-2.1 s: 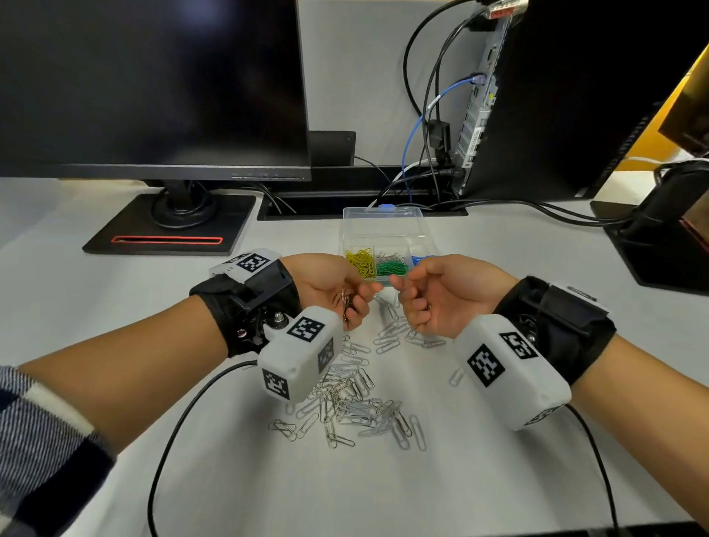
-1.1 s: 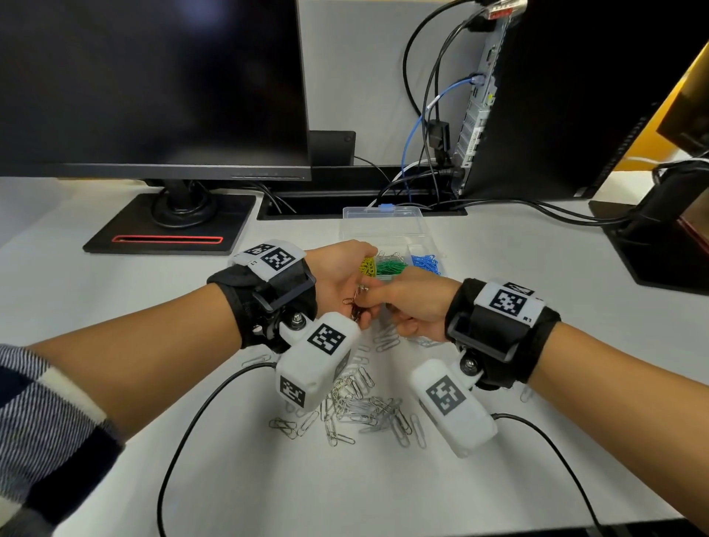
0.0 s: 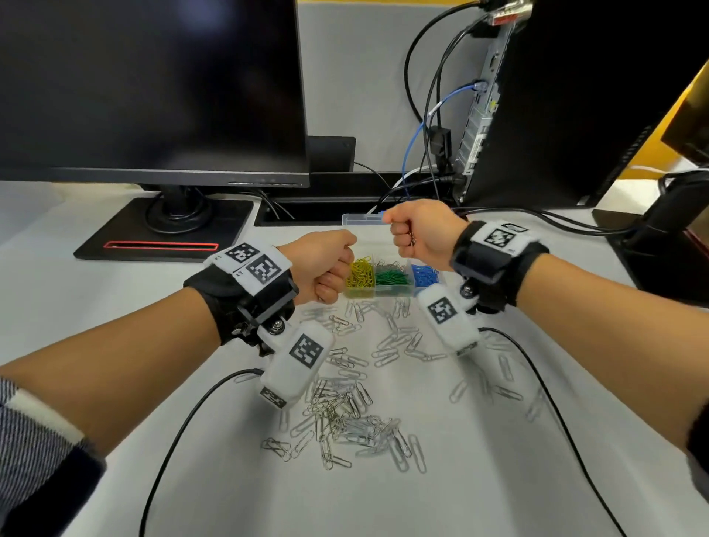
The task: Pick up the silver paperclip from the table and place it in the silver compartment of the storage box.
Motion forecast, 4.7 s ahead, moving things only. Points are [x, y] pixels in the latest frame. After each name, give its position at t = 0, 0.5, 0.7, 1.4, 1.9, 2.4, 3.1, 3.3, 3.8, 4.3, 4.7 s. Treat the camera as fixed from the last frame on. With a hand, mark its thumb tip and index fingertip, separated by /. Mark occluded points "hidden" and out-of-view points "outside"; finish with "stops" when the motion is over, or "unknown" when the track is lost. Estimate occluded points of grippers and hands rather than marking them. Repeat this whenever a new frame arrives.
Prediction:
bunch of silver paperclips: hidden hidden hidden hidden hidden hidden hidden hidden [386, 247] [395, 252] [396, 270]
bunch of silver paperclips: [412, 238] [395, 238] [390, 245] [389, 262] [389, 262] [389, 262] [389, 262] [389, 262] [389, 262] hidden hidden
left hand: [353, 239]/[335, 250] [348, 233]/[334, 250] [351, 234]/[340, 251] [356, 234]/[346, 251] [355, 232]/[345, 249] [352, 234]/[343, 250] [352, 231]/[347, 250] [353, 230]/[354, 244] [404, 227]/[417, 232] [406, 229]/[421, 239] [404, 227]/[421, 242]
right hand: [394, 219]/[388, 220] [385, 224]/[372, 229] [387, 236]/[371, 241] [383, 235]/[365, 240] [380, 229]/[363, 234] [406, 223]/[394, 223] [393, 243]/[392, 244] [386, 246]/[386, 247] [426, 258]/[411, 255] stops

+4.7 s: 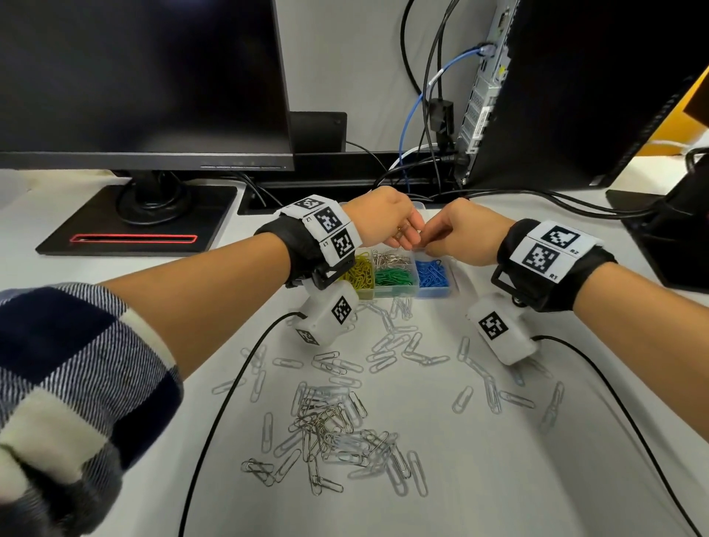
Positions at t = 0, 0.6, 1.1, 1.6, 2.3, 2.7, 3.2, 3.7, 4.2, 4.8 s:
left hand: [401, 215]/[420, 231] [367, 222]/[384, 232] [363, 234]/[375, 245] [357, 238]/[370, 250] [394, 244]/[399, 235] [375, 216]/[381, 216] [322, 306]/[339, 314] [325, 304]/[329, 312] [296, 289]/[302, 310] [337, 322]/[335, 321]
right hand: [424, 248]/[412, 249] [428, 238]/[414, 240] [428, 244]/[417, 246] [428, 247]/[417, 248] [428, 246]/[416, 249] [437, 245]/[424, 243] [443, 369]/[427, 374] [345, 395]/[370, 393] [341, 396]/[366, 393] [426, 373]/[434, 373]

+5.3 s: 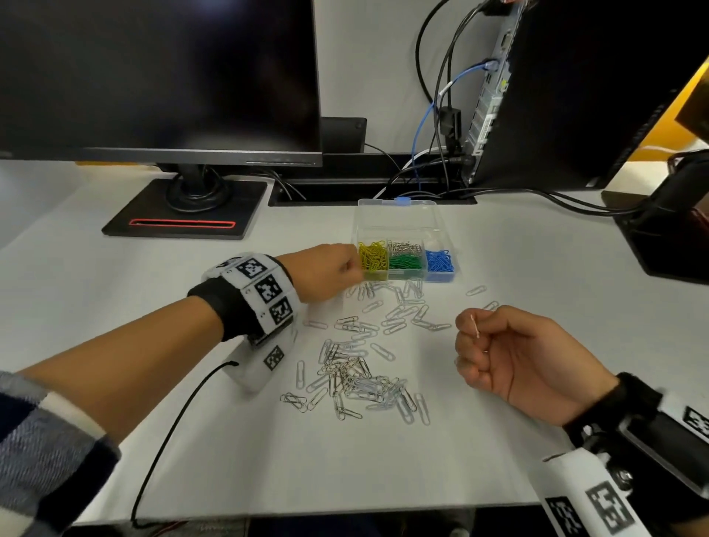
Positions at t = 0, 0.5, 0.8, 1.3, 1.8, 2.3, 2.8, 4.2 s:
small bunch of silver paperclips: hidden hidden [300, 246] hidden hidden hidden hidden [307, 312]
small bunch of silver paperclips: [476, 329] [444, 308] [427, 297] hidden hidden hidden hidden [415, 336]
left hand: [357, 266]/[351, 277] [324, 231]/[310, 234] [310, 226]/[310, 236] [289, 302]/[284, 301] [305, 268]/[302, 294] [316, 321]/[317, 328] [324, 389]/[309, 374] [309, 266]/[317, 287]
right hand: [474, 326]/[479, 331] [448, 299]/[448, 307] [416, 274]/[412, 285] [342, 315]/[345, 308] [361, 287]/[376, 300] [416, 301]/[423, 305] [408, 333]/[403, 344] [400, 325]/[383, 303]

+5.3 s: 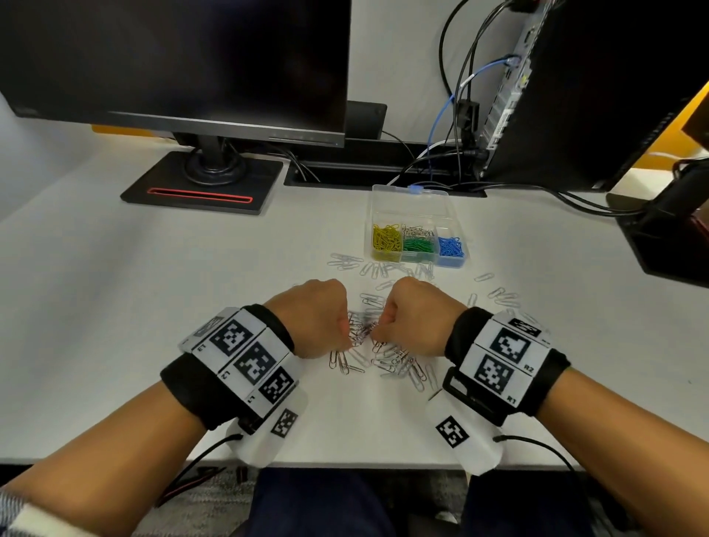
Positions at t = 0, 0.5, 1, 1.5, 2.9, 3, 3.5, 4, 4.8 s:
small bunch of silver paperclips: hidden [466, 289] hidden hidden [510, 310] [500, 311] [491, 337] hidden hidden
left hand: [352, 339]/[345, 336] [348, 263]/[352, 288] [384, 339]/[390, 328] [390, 333]/[385, 330] [404, 334]/[378, 319] [404, 337]/[379, 315] [389, 317]/[369, 318] [373, 269]/[371, 274] [394, 353]/[386, 339]
right hand: [368, 331]/[389, 329] [456, 282]/[462, 289] [447, 319]/[436, 321] [415, 358]/[425, 361] [470, 300]/[486, 314] [467, 299]/[475, 309] [466, 326]/[456, 312] [392, 347]/[408, 344] [407, 329]/[413, 326]

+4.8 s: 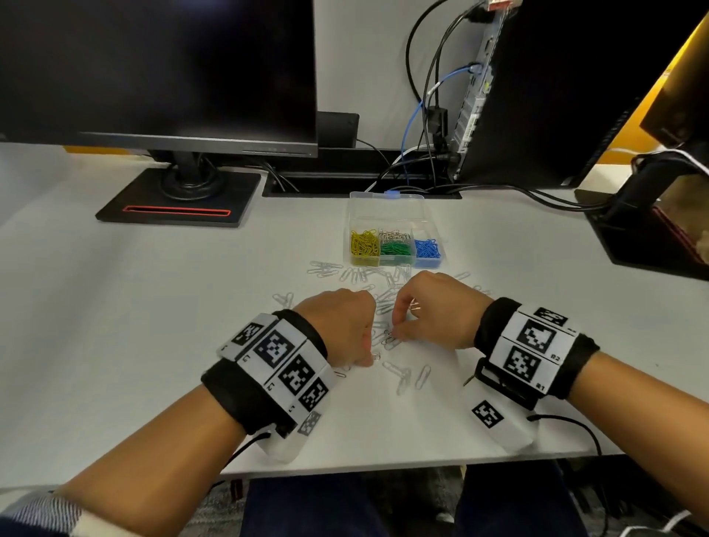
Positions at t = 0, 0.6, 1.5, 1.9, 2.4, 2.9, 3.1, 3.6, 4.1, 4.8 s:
small bunch of silver paperclips: hidden hidden hidden hidden [335, 275] hidden hidden hidden [311, 270] hidden
small bunch of silver paperclips: hidden hidden [463, 311] [461, 317] [458, 325] hidden hidden hidden hidden hidden
left hand: [374, 356]/[365, 342] [361, 337]/[356, 338] [370, 358]/[365, 347] [379, 274]/[370, 280] [354, 254]/[353, 257] [348, 262]/[330, 295] [340, 325]/[320, 320] [326, 319]/[318, 311] [326, 259]/[319, 261] [315, 342]/[317, 332]
right hand: [387, 331]/[393, 328] [392, 329]/[400, 331] [440, 316]/[456, 316] [427, 299]/[447, 309] [427, 308]/[422, 307] [402, 300]/[407, 317] [390, 331]/[401, 323] [398, 304]/[417, 319] [411, 273]/[424, 279] [347, 325]/[348, 322]

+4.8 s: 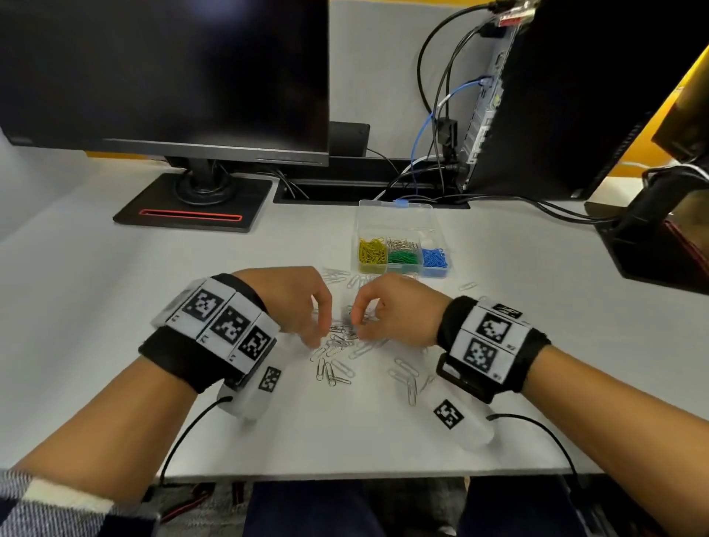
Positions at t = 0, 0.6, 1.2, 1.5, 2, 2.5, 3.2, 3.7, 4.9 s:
small bunch of silver paperclips: hidden hidden hidden hidden [332, 279] hidden hidden hidden [362, 283]
small bunch of silver paperclips: hidden hidden [447, 298] [438, 303] [430, 300] [424, 285] hidden hidden hidden
left hand: [322, 348]/[324, 338] [335, 361]/[331, 350] [339, 366]/[319, 345] [332, 350]/[319, 349] [342, 274]/[331, 277] [336, 249]/[330, 262] [325, 255]/[342, 263] [348, 218]/[386, 280] [360, 241]/[370, 289]
right hand: [353, 332]/[355, 329] [356, 322]/[363, 330] [438, 294]/[459, 303] [427, 298]/[447, 306] [421, 292]/[434, 298] [414, 275]/[416, 279] [399, 277]/[393, 275] [360, 283]/[361, 290] [369, 276]/[373, 283]

